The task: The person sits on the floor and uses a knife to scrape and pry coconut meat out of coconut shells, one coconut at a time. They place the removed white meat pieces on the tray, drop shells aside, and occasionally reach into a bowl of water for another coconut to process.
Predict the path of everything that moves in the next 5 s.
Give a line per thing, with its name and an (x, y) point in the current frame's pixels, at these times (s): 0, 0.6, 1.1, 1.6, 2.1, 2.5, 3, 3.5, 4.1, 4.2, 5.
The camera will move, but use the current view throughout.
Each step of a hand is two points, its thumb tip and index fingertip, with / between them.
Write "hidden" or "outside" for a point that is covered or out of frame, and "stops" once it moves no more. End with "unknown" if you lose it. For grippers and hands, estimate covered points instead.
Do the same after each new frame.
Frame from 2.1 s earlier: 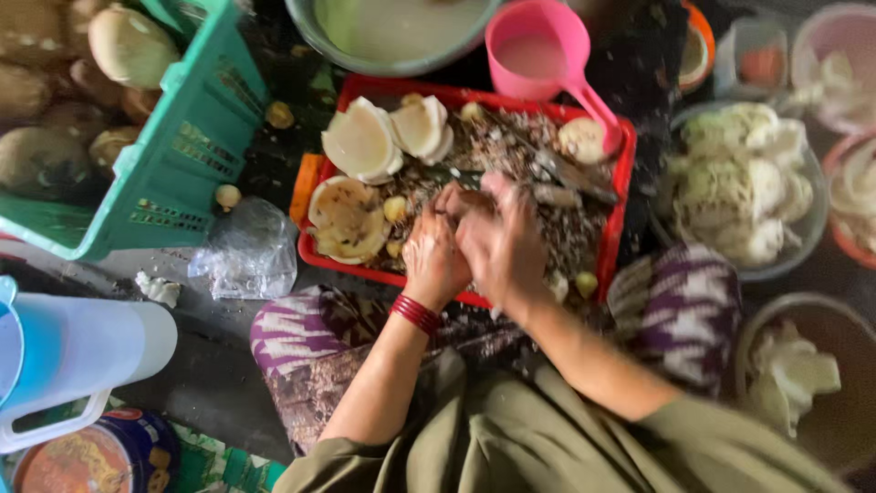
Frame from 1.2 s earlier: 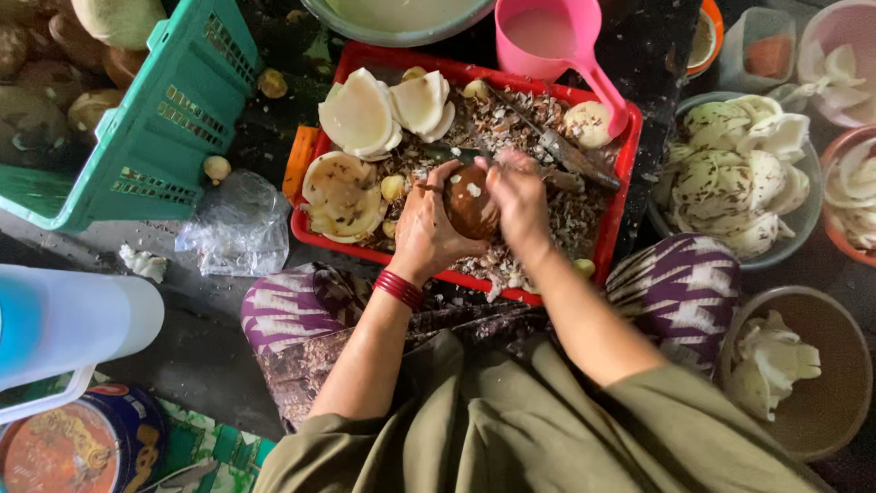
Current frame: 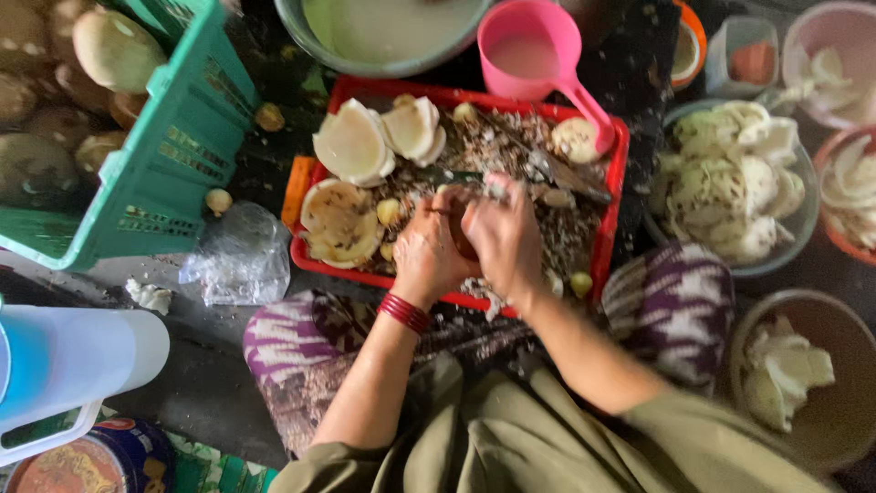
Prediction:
black-handled paring knife: (463, 196) (483, 183) (446, 225) (448, 234) (481, 175) (483, 174) (464, 199) (472, 201) (440, 213) (477, 184) (476, 188)
left hand: (481, 245)/(463, 184) (485, 264)/(468, 187) (484, 241)/(455, 181) (485, 252)/(452, 180) (473, 270)/(461, 189) (472, 271)/(464, 186) (475, 244)/(458, 183) (489, 249)/(463, 186) (471, 227)/(451, 180) (474, 248)/(458, 190) (470, 242)/(460, 189)
right hand: (478, 205)/(477, 196) (483, 195)/(469, 200) (463, 222)/(462, 198) (468, 230)/(463, 209) (479, 197)/(461, 196) (486, 201)/(462, 195) (475, 204)/(482, 202) (481, 210)/(476, 196) (462, 215)/(463, 197) (480, 198)/(478, 186) (480, 212)/(479, 212)

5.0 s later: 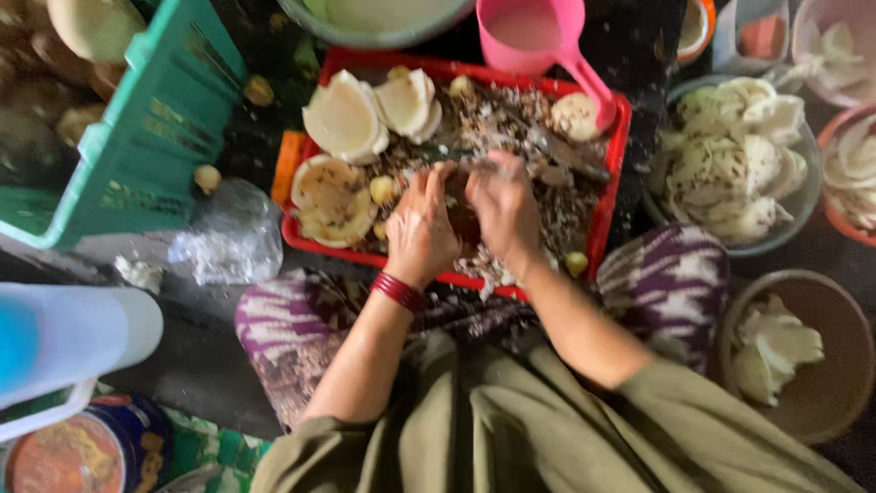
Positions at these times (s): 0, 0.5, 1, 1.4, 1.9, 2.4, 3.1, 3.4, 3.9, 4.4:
black-handled paring knife: (472, 167) (469, 154) (461, 171) (474, 164) (453, 181) (472, 158) (476, 146) (475, 143) (447, 177) (478, 149)
left hand: (465, 222)/(455, 167) (477, 233)/(442, 156) (473, 217)/(453, 158) (484, 241)/(436, 153) (474, 234)/(454, 163) (471, 228)/(447, 157) (485, 243)/(445, 155) (481, 242)/(448, 163) (482, 224)/(456, 160) (478, 239)/(456, 169)
right hand: (475, 191)/(475, 191) (469, 171)/(455, 161) (476, 179)/(473, 173) (481, 180)/(466, 183) (476, 184)/(470, 162) (473, 173)/(471, 172) (479, 167)/(466, 165) (478, 176)/(463, 171) (467, 180)/(464, 158) (475, 172)/(464, 171)

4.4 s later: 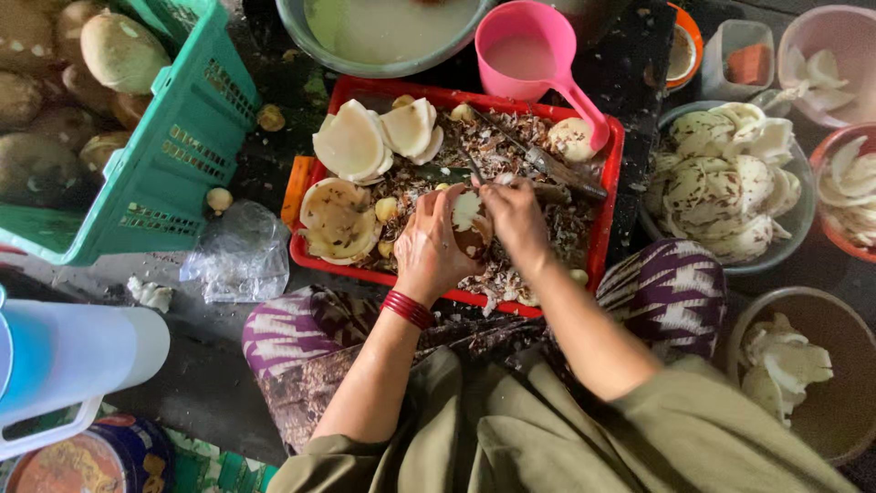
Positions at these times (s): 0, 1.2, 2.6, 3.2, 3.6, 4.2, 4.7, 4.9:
black-handled paring knife: (478, 173) (472, 190) (471, 183) (501, 162) (474, 175) (479, 173) (488, 171) (474, 176)
left hand: (479, 259)/(457, 192) (479, 241)/(464, 187) (464, 234)/(445, 184) (482, 241)/(453, 183) (481, 248)/(457, 184) (480, 246)/(441, 169) (470, 237)/(451, 189) (472, 234)/(452, 187)
right hand: (475, 194)/(465, 194) (480, 200)/(479, 202) (474, 192)/(483, 194) (507, 181)/(487, 178) (479, 186)/(481, 188) (496, 192)/(487, 189) (481, 188)/(473, 182) (484, 192)/(481, 181)

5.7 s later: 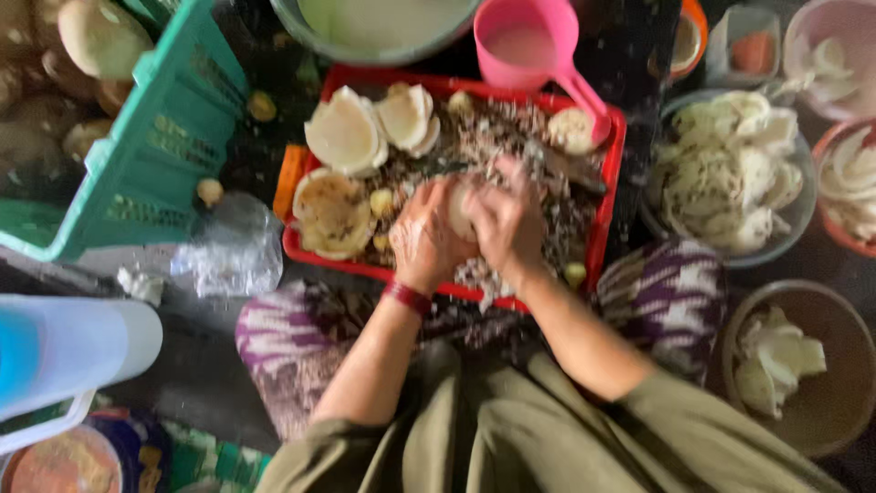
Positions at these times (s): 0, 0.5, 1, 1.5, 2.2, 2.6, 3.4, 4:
whole coconut kernel: (460, 214) (461, 218) (463, 212) (464, 207) (459, 205) (466, 207) (443, 207) (456, 215)
black-handled paring knife: (472, 182) (457, 185) (494, 163) (480, 149) (461, 164) (470, 151) (463, 161) (475, 164)
left hand: (485, 228)/(460, 176) (485, 242)/(456, 173) (470, 240)/(457, 183) (481, 239)/(451, 174) (474, 221)/(447, 174) (478, 231)/(451, 174) (484, 243)/(423, 177) (477, 250)/(442, 183)
right hand: (482, 193)/(488, 183) (480, 188)/(479, 172) (504, 175)/(488, 176) (485, 174)/(468, 173) (478, 182)/(474, 173) (471, 182)/(461, 184) (483, 178)/(471, 183) (473, 182)/(464, 184)

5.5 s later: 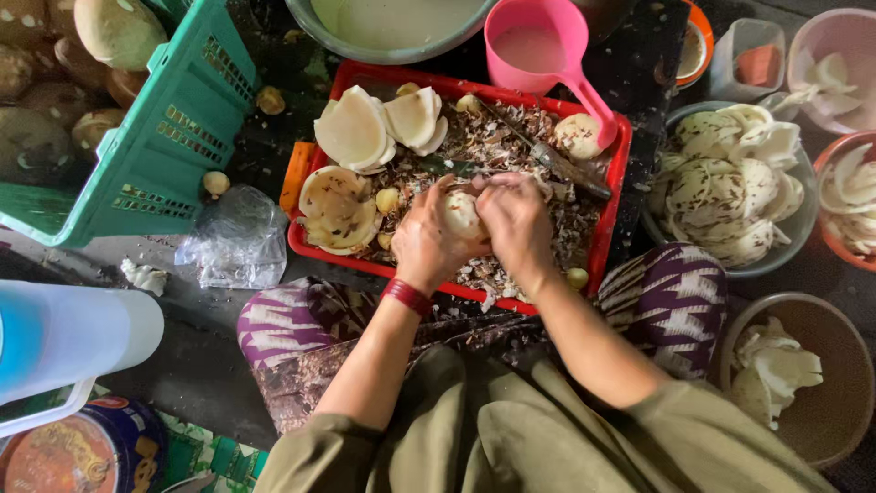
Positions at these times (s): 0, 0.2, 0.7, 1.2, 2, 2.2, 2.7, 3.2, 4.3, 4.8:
black-handled paring knife: (476, 182) (479, 166) (447, 199) (448, 197) (445, 217) (470, 174) (486, 168) (433, 211) (475, 168) (486, 170)
left hand: (486, 239)/(448, 177) (488, 253)/(455, 187) (479, 233)/(456, 186) (489, 233)/(448, 177) (476, 232)/(447, 175) (483, 251)/(452, 187) (478, 253)/(448, 171) (483, 244)/(453, 179) (480, 254)/(441, 188) (465, 262)/(450, 184)
right hand: (491, 198)/(487, 198) (485, 198)/(466, 203) (471, 202)/(475, 185) (477, 203)/(478, 191) (460, 221)/(471, 209) (460, 189)/(456, 192) (492, 186)/(478, 187) (468, 194)/(468, 180) (470, 188)/(468, 188) (501, 189)/(487, 182)

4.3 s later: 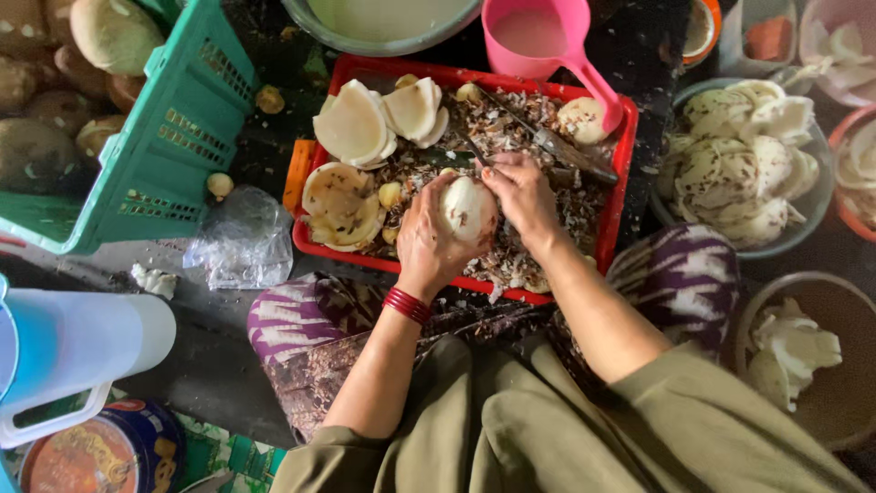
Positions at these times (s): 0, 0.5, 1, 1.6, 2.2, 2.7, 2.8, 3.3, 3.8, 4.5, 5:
black-handled paring knife: (478, 155) (489, 157) (480, 162) (474, 164) (482, 169) (437, 204) (475, 169) (444, 197) (443, 198) (441, 198) (471, 152)
left hand: (485, 242)/(443, 177) (470, 250)/(452, 172) (484, 239)/(446, 175) (484, 251)/(464, 182) (480, 253)/(458, 179) (486, 239)/(450, 180) (485, 244)/(456, 182) (475, 231)/(455, 183) (481, 232)/(451, 168) (483, 233)/(458, 178) (479, 245)/(452, 173)
right hand: (472, 176)/(471, 176) (505, 176)/(491, 170) (485, 178)/(466, 182) (483, 172)/(481, 169) (490, 182)/(499, 156) (458, 202)/(462, 185) (479, 191)/(479, 189) (464, 194)/(467, 180) (464, 209)/(481, 185) (466, 201)/(467, 186) (468, 178)/(456, 184)

